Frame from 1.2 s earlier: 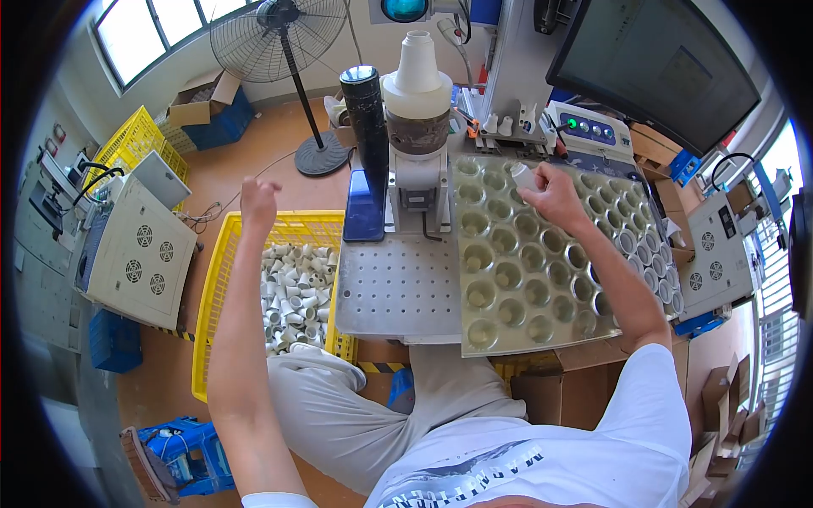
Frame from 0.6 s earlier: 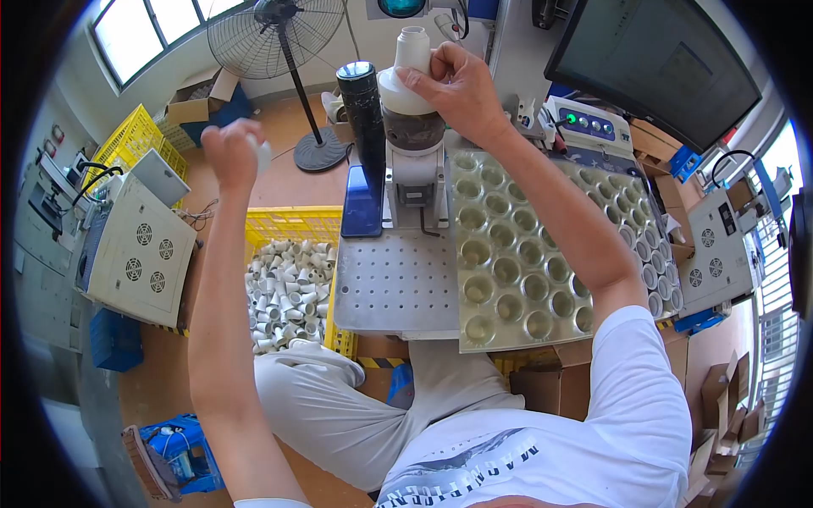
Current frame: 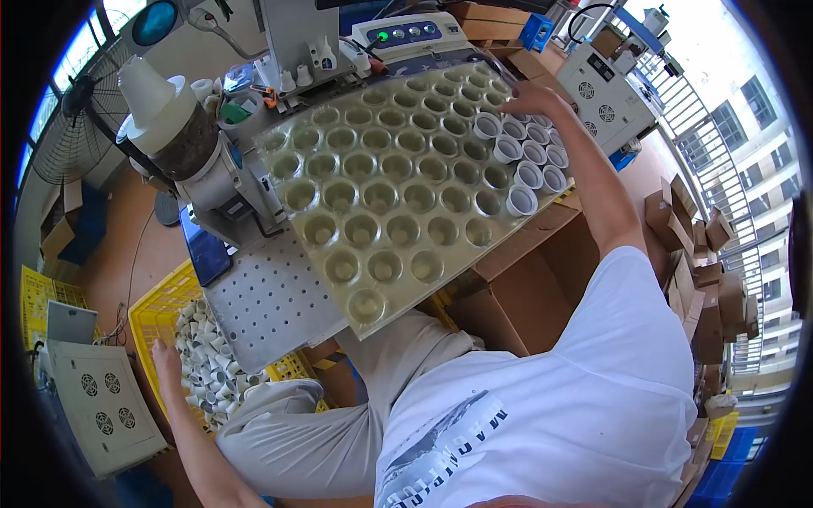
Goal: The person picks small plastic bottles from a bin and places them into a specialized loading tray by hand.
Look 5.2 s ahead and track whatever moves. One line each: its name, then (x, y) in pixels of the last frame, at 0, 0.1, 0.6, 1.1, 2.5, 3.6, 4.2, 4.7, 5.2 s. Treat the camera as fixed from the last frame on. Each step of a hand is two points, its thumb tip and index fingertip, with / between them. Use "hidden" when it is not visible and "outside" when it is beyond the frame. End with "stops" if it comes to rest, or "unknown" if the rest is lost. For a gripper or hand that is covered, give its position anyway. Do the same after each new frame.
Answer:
small white plastic bottle: hidden hidden (395, 95) (330, 133) hidden (156, 80) (156, 80) (156, 80) hidden
small white plastic bottle: (488, 126) (488, 126) (488, 126) (488, 126) hidden (483, 112) (321, 137) (296, 28) (144, 87)
left hand: (164, 345)/(162, 342) (164, 346)/(163, 343) (169, 357)/(169, 355) (171, 365)/(171, 366) (112, 383)/(113, 385) (163, 352)/(163, 352) (161, 342)/(155, 340) (93, 114)/(104, 106) (107, 341)/(109, 344)
right hand: (502, 108)/(515, 97) (502, 113)/(513, 103) (402, 95)/(409, 74) (330, 147)/(342, 125) (244, 75)/(247, 66) (481, 127)/(472, 98) (327, 149)/(333, 122) (285, 33)/(315, 27) (159, 108)/(181, 90)

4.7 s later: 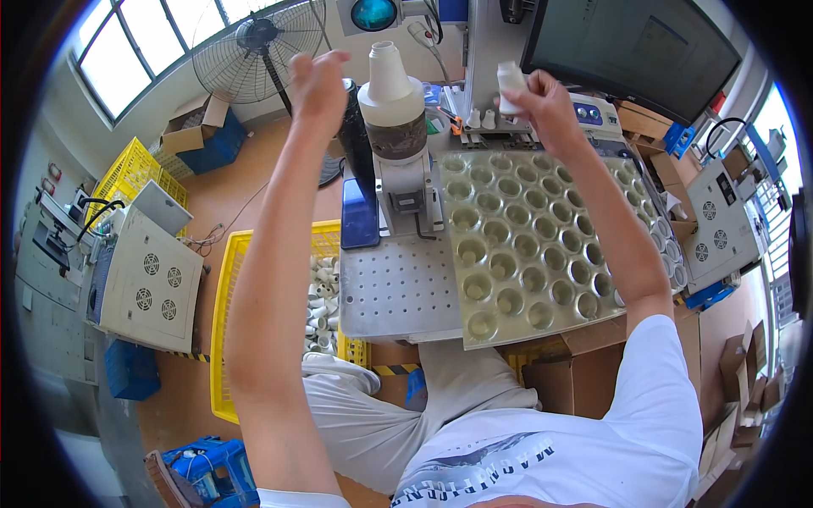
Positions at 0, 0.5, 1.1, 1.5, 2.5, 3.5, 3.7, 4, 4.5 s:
small white plastic bottle: (512, 86) (386, 70) (386, 68) (386, 68) (386, 68) (232, 199) hidden hidden hidden
small white plastic bottle: hidden hidden hidden hidden (582, 159) (397, 88) stops
left hand: (334, 63)/(340, 62) (217, 241)/(217, 244) (256, 253)/(251, 255) (265, 268)/(261, 265) (261, 124)/(278, 111) (214, 182)/(229, 182) (219, 220)/(225, 221) (292, 193)/(289, 197) (297, 223)/(295, 223)
right hand: (509, 90)/(530, 94) (410, 98)/(424, 93) (626, 235)/(639, 219) (627, 223)/(642, 218) (575, 158)/(595, 151) (402, 86)/(420, 80) (519, 120)/(526, 110) (623, 275)/(619, 245) (620, 304)/(616, 272)

